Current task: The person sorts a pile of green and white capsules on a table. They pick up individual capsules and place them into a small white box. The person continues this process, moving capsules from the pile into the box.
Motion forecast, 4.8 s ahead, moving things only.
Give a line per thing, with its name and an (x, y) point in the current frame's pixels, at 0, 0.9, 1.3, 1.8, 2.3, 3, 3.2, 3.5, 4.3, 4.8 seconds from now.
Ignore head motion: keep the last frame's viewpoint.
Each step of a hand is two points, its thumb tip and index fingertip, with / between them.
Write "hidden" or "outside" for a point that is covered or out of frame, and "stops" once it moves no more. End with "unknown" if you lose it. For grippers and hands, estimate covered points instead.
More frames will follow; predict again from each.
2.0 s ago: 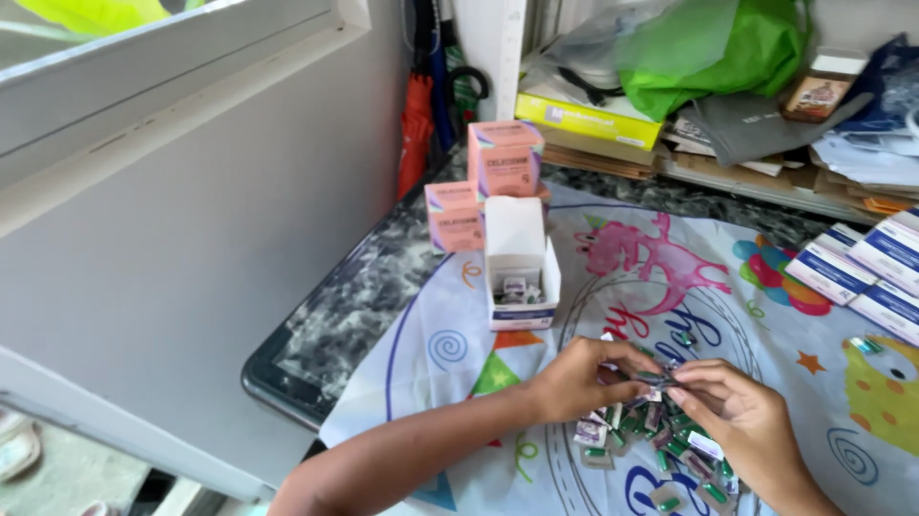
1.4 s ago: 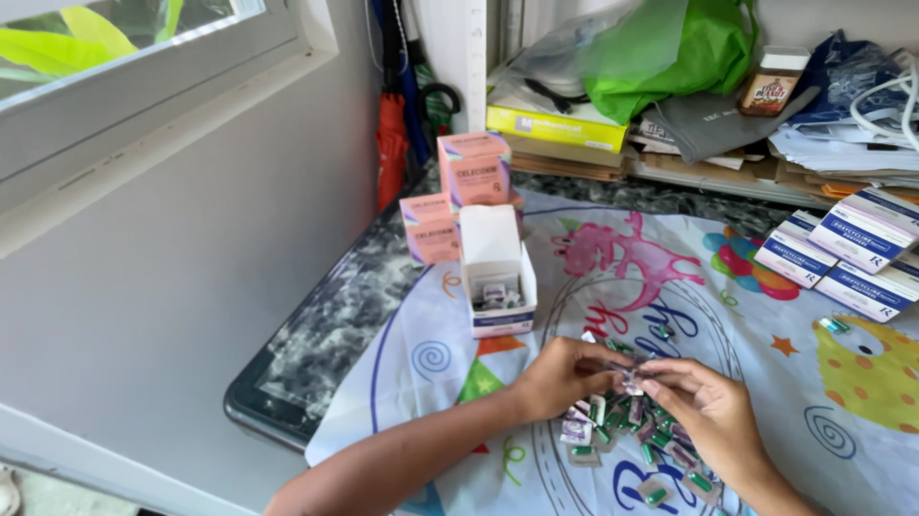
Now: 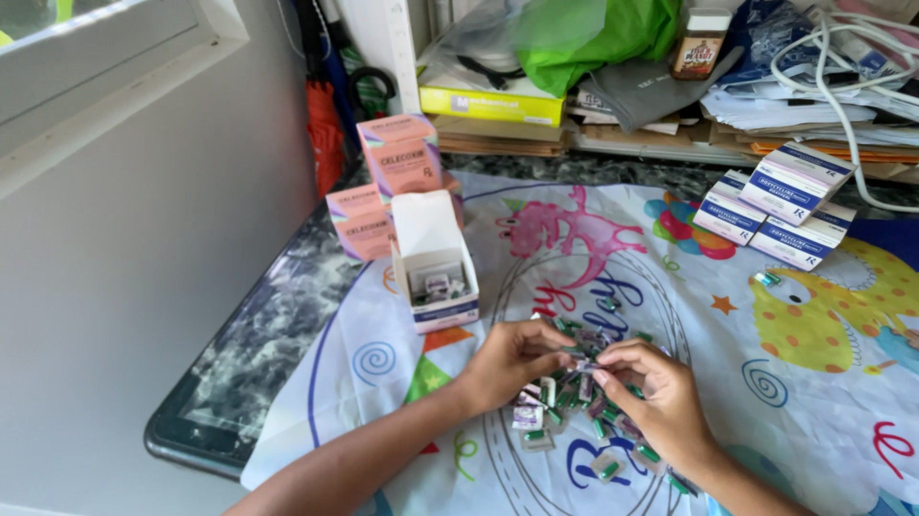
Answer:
blister-packed capsule: (582, 361) (583, 357) (582, 363) (582, 371) (549, 322) hidden hidden hidden hidden hidden
left hand: (563, 360)/(570, 350) (560, 362)/(582, 345) (561, 365)/(584, 351) (571, 385)/(589, 358) (551, 332)/(561, 322) (463, 269)/(454, 263) (532, 353)/(530, 334) (575, 418)/(585, 387) (572, 397)/(579, 385) (429, 251)/(419, 245)
right hand: (599, 381)/(600, 366) (604, 374)/(606, 361) (602, 375)/(605, 362) (596, 393)/(597, 384) (593, 387)/(595, 370) (573, 431)/(565, 391) (576, 417)/(570, 390) (587, 407)/(589, 395) (595, 395)/(597, 385) (619, 374)/(606, 372)

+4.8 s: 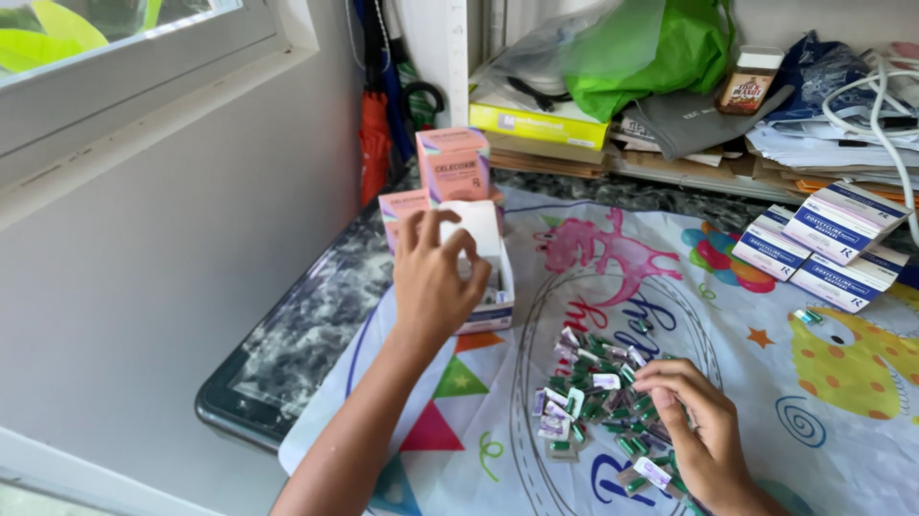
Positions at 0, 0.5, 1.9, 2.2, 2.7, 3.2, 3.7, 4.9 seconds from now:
left hand: (477, 254)/(468, 247) (600, 405)/(609, 361) (592, 375)/(606, 362) (581, 361)/(600, 351) (572, 351)/(590, 340) (575, 355)/(586, 340) (601, 412)/(608, 383) (585, 371)/(594, 360)
right hand: (654, 392)/(641, 389) (664, 360)/(659, 348) (646, 392)/(639, 371) (651, 380)/(640, 367) (650, 381)/(637, 367) (635, 400)/(637, 369) (621, 419)/(631, 403) (644, 399)/(634, 379)

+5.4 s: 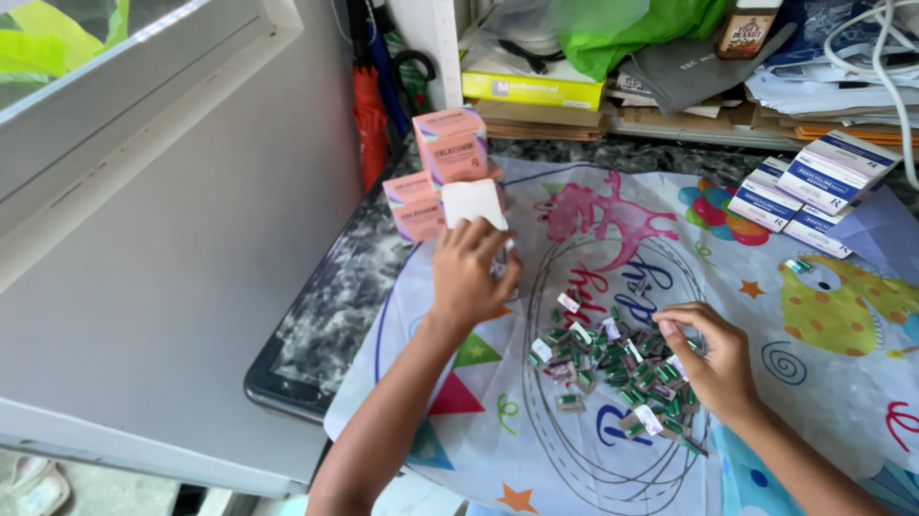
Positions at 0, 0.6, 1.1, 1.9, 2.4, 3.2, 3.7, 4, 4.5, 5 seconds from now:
blister-packed capsule: hidden hidden hidden hidden hidden (613, 357) (476, 229) hidden hidden hidden
left hand: (509, 254)/(509, 239) (569, 345)/(581, 329) (579, 334)/(589, 326) (584, 333)/(593, 323) (478, 224)/(480, 224) (601, 373)/(610, 356) (469, 237)/(474, 224) (474, 227)/(468, 226) (577, 361)/(595, 335) (577, 349)/(588, 340)
right hand: (667, 322)/(661, 313) (619, 364)/(614, 342) (625, 355)/(615, 341) (619, 373)/(591, 347) (627, 358)/(617, 340) (615, 373)/(624, 361) (641, 362)/(652, 347) (654, 351)/(660, 335) (622, 372)/(611, 343) (614, 370)/(616, 353)

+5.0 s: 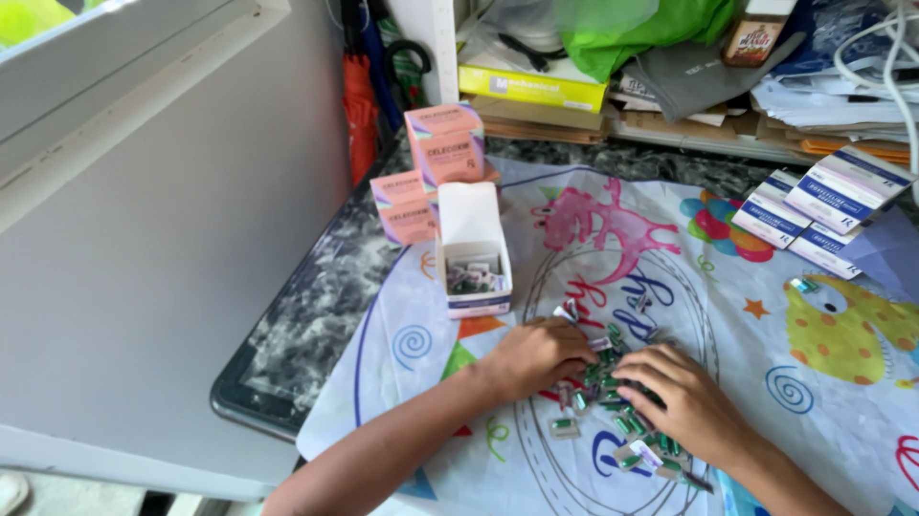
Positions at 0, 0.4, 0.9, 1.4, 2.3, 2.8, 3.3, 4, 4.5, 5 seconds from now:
blister-packed capsule: hidden hidden hidden hidden hidden (602, 371) (611, 388) (484, 238) hidden hidden
left hand: (580, 370)/(592, 361) (597, 388)/(602, 368) (596, 386)/(596, 368) (609, 413)/(620, 390) (559, 351)/(571, 330) (585, 379)/(591, 367) (600, 405)/(603, 388) (480, 236)/(475, 232) (584, 394)/(577, 355) (591, 382)/(586, 365)
right hand: (620, 395)/(622, 377) (636, 379)/(631, 371) (639, 412)/(634, 394) (628, 401)/(638, 392) (645, 375)/(634, 355) (623, 393)/(619, 373) (622, 393)/(624, 390) (635, 379)/(635, 379) (626, 391)/(629, 350) (623, 386)/(628, 373)

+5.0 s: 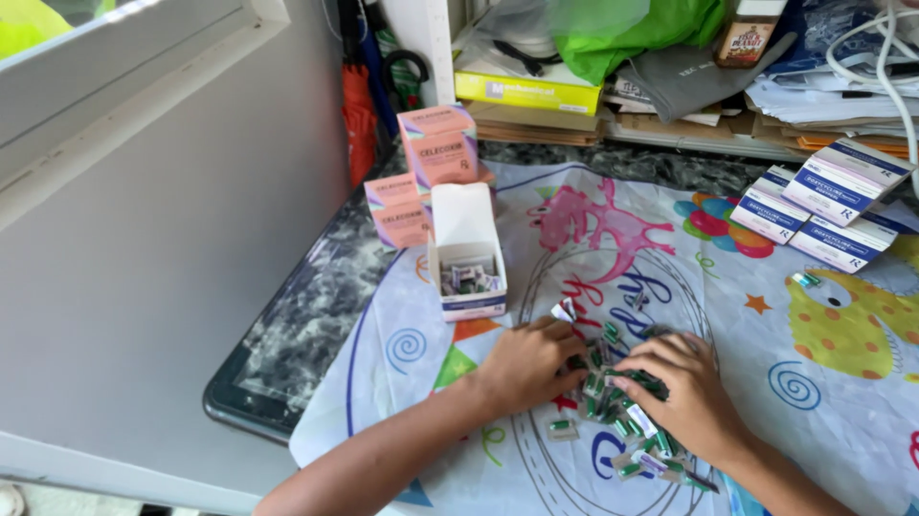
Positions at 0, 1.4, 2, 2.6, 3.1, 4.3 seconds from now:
left hand: (584, 378)/(578, 361) (575, 365)/(590, 355) (523, 278)/(520, 274) (495, 261)/(477, 277) (602, 363)/(575, 305) (593, 390)/(613, 349)
right hand: (616, 381)/(621, 369) (623, 377)/(627, 356) (630, 371)/(632, 355) (639, 363)/(639, 353) (636, 356)/(643, 313) (618, 388)/(616, 356)

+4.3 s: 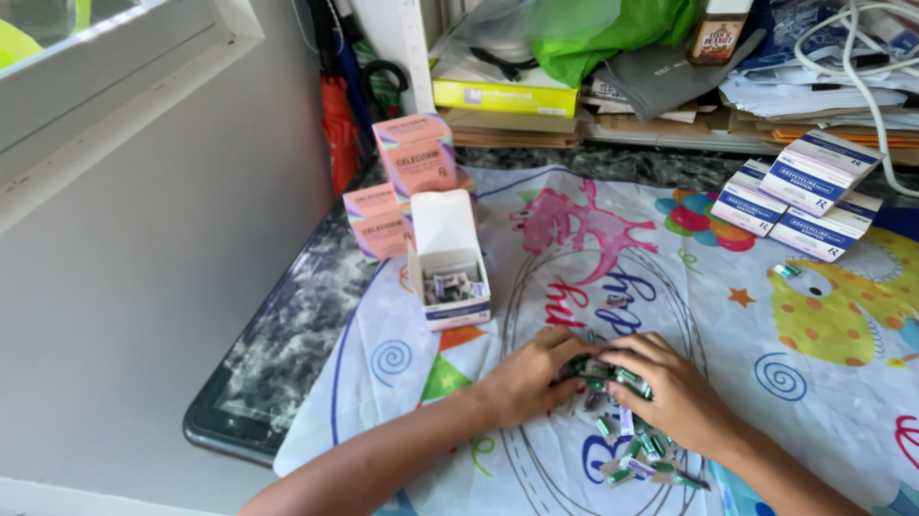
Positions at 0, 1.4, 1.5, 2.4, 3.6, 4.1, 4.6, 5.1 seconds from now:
blister-packed capsule: hidden hidden hidden (604, 363) (580, 343) (585, 333) (603, 315) (613, 317)
pile of green and white capsules: (603, 388) (620, 436) stops
left hand: (581, 392)/(598, 350) (590, 379)/(598, 359) (591, 376)/(595, 360) (585, 372)/(589, 354) (565, 343)/(564, 338) (574, 336)/(571, 333) (597, 318)/(605, 317) (606, 326)/(608, 312)
right hand: (606, 389)/(603, 357) (612, 371)/(587, 373) (615, 368)/(589, 363) (604, 378)/(598, 348) (605, 368)/(603, 347) (639, 352)/(623, 349) (617, 321)/(606, 311) (628, 316)/(619, 311)

